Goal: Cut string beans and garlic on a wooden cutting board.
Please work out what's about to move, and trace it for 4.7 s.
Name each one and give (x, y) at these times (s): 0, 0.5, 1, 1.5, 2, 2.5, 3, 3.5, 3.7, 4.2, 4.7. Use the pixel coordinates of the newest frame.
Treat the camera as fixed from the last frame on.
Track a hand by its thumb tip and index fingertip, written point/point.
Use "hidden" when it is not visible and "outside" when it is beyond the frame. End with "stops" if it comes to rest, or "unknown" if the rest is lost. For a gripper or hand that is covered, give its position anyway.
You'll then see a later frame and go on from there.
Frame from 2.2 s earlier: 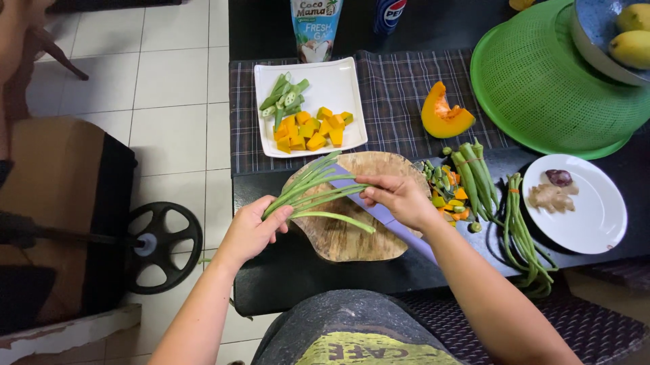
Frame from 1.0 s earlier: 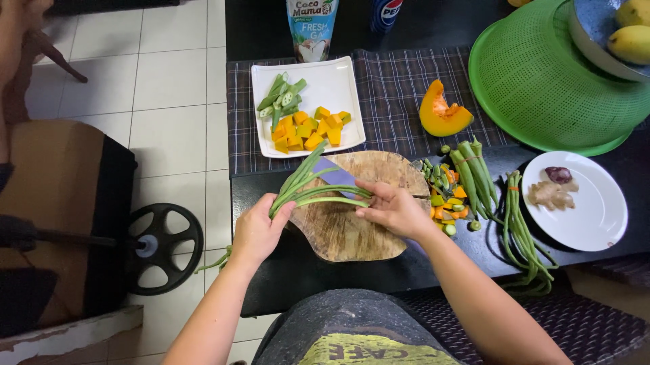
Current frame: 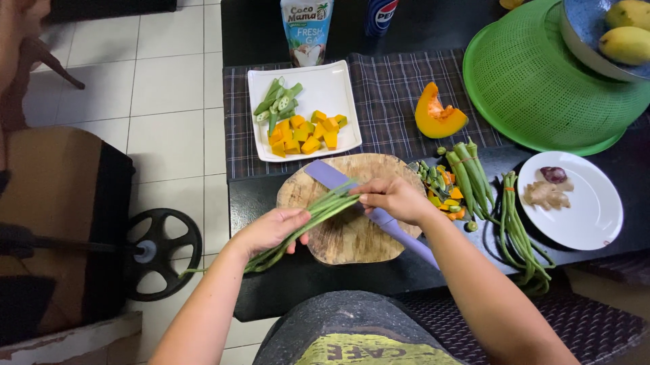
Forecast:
bunch of long string beans: (295, 225) (309, 225) (294, 241) (286, 247) (282, 240) (284, 235) (284, 231) (281, 234) (281, 233) (277, 233) (269, 236)
purple kitchen knife: (378, 215) (378, 215) (378, 215) (378, 215) (378, 215) (404, 190) (385, 195) (376, 205) (362, 196) (361, 197) (352, 209)
left hand: (308, 217)/(315, 226) (325, 226)/(322, 231) (345, 214)/(337, 225) (346, 201)/(345, 205) (341, 214)/(345, 189) (335, 214)/(341, 190) (347, 213)/(345, 197) (342, 216)/(345, 203) (344, 215)/(345, 202) (337, 215)/(332, 212) (322, 225)/(325, 213)
right hand: (363, 200)/(352, 193) (370, 174)/(362, 160) (373, 161)/(360, 155) (366, 163)/(358, 160) (369, 159)/(366, 150) (413, 229)/(416, 206) (398, 243)/(404, 230) (393, 252)/(402, 252) (382, 242)/(386, 239) (375, 237)/(385, 235) (368, 249)/(379, 248)

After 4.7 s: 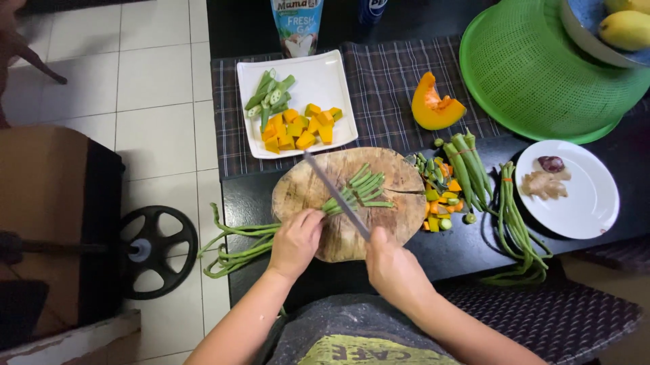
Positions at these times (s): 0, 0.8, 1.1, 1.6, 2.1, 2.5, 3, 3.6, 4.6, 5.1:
bunch of long string beans: (264, 237) (260, 239) (268, 230) (264, 229) (253, 233) (251, 235) (248, 239) (246, 243) (248, 239) (248, 238)
purple kitchen knife: (350, 213) (336, 217) (353, 205) (360, 203) (345, 224) (322, 202) (369, 240) (380, 235) stops
handful of cut string bean pieces: (366, 189) (366, 189) (366, 189) (366, 189) (366, 189) (366, 189) (366, 189) (366, 189) (352, 182) (326, 100)
left hand: (319, 223)/(322, 211) (313, 234)/(322, 211) (324, 217)/(336, 197) (316, 225)/(327, 202) (311, 215)/(314, 208) (314, 213)/(316, 207) (302, 206)/(302, 199) (308, 205)/(303, 201) (308, 208)/(303, 202) (308, 211)/(305, 205)
right hand: (368, 248)/(379, 246) (355, 247)/(364, 245) (366, 235)/(377, 232) (374, 237)/(386, 236) (364, 259)/(374, 258) (350, 238)/(350, 229) (390, 266)/(392, 249) (394, 244)/(383, 214) (368, 194)/(368, 183) (330, 111)/(336, 101)

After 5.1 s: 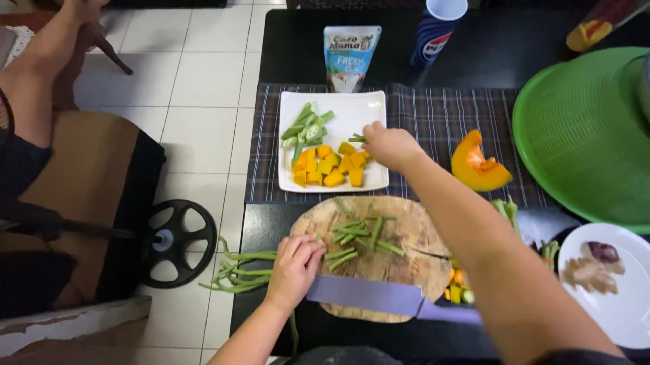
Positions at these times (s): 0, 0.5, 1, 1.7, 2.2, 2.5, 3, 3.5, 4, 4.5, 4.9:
bunch of long string beans: (257, 270) (257, 270) (256, 275) (253, 270) (255, 267) (254, 268) (254, 272) (276, 253) (305, 243) (294, 245) (289, 247)
purple kitchen knife: (391, 299) (391, 299) (391, 299) (391, 299) (391, 299) (391, 299) (391, 299) (451, 310) (422, 248) (417, 249) (393, 267)
left hand: (322, 251)/(319, 245) (320, 252)/(317, 245) (323, 252)/(319, 246) (322, 251)/(318, 244) (322, 251)/(318, 243) (322, 250)/(318, 243) (324, 249)/(321, 242) (358, 236)/(357, 230) (392, 237)/(390, 230) (367, 252)/(367, 230) (355, 249)/(359, 240)
right hand: (363, 147)/(371, 137) (344, 225)/(338, 183) (346, 243)/(345, 232) (377, 118)/(376, 116) (388, 137)/(395, 127) (397, 231)/(399, 222) (399, 246)/(405, 228) (494, 337)/(479, 316) (432, 280)/(437, 278) (425, 281)/(434, 277) (403, 305)/(416, 305)

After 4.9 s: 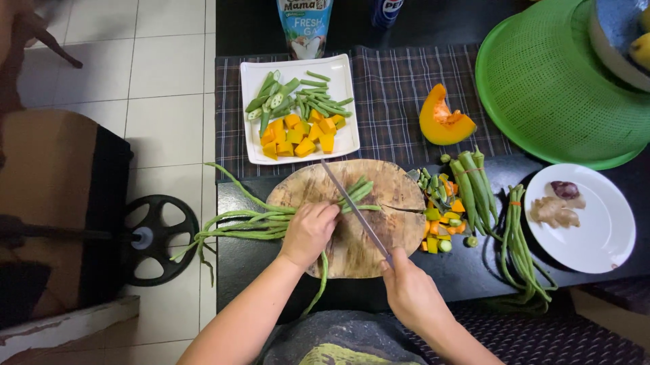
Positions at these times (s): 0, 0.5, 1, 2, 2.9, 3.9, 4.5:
bunch of long string beans: (264, 223) (259, 226) (251, 230) (239, 249) (232, 249) (228, 248) (224, 250)
purple kitchen knife: (369, 229) (347, 209) (355, 219) (325, 233) (372, 253) (367, 247) (367, 247)
handful of cut string bean pieces: (359, 193) (359, 193) (359, 193) (359, 193) (359, 193) (318, 179) (307, 83)
left hand: (331, 218)/(334, 209) (333, 219)/(336, 209) (342, 246)/(310, 178) (306, 228)/(307, 220) (296, 223)/(290, 214) (294, 223)/(288, 212) (293, 230)/(287, 218)
right hand: (382, 266)/(395, 265) (359, 243)/(370, 237) (368, 250)/(381, 245) (340, 260)/(352, 255) (397, 269)/(401, 241) (333, 189)/(321, 175) (312, 110)/(312, 94)

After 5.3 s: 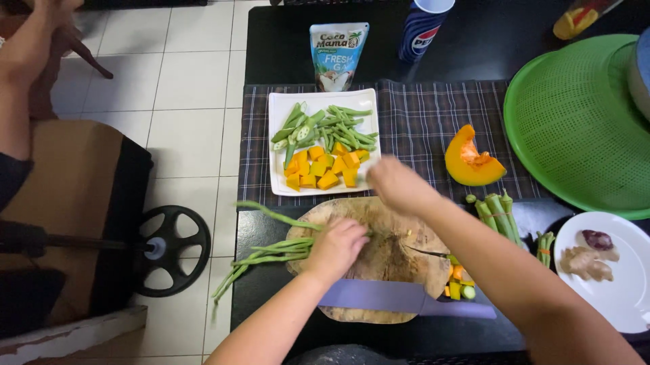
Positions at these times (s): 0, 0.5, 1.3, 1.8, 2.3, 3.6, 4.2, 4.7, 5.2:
bunch of long string beans: (284, 247) (297, 242) (289, 241) (302, 252) (294, 253) (289, 253) (288, 254) (272, 254) (270, 255)
purple kitchen knife: (401, 299) (401, 299) (397, 296) (415, 279) (388, 242) (412, 248) (459, 295) (371, 286) (354, 252)
left hand: (365, 239)/(364, 231) (375, 238)/(372, 219) (350, 238)/(349, 227) (372, 248)/(376, 240) (373, 253)/(376, 244) (363, 250)/(357, 250) (376, 281)/(374, 247) (338, 257)/(339, 245) (342, 254)/(343, 241)
right hand: (373, 185)/(373, 178) (386, 242)/(370, 217) (441, 312)/(421, 281) (425, 309)/(438, 314) (404, 281)/(408, 274) (415, 277)/(427, 274) (459, 324)/(472, 332) (381, 318)/(391, 319) (369, 275)/(378, 273)

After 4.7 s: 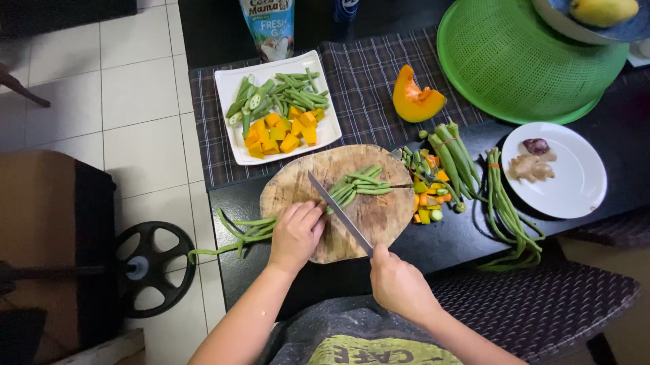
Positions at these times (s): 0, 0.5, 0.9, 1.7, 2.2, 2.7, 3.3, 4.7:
bunch of long string beans: (259, 229) (257, 230) (259, 236) (249, 245) (250, 247) (246, 255) (259, 251) (291, 242)
purple kitchen knife: (355, 231) (335, 204) (352, 224) (324, 219) (333, 226) (340, 230) (333, 207) (440, 202)
left hand: (322, 221)/(321, 209) (325, 216)/(323, 204) (318, 247)/(300, 210) (310, 229)/(309, 223) (313, 228)/(310, 221) (308, 220)/(305, 214) (325, 228)/(324, 222) (396, 232)/(391, 202)
right hand: (374, 266)/(383, 264) (354, 232)/(362, 228) (376, 253)/(384, 252) (353, 251)/(355, 247) (357, 255)/(363, 247) (366, 257)/(372, 248) (359, 229)/(363, 226) (437, 243)/(440, 243)

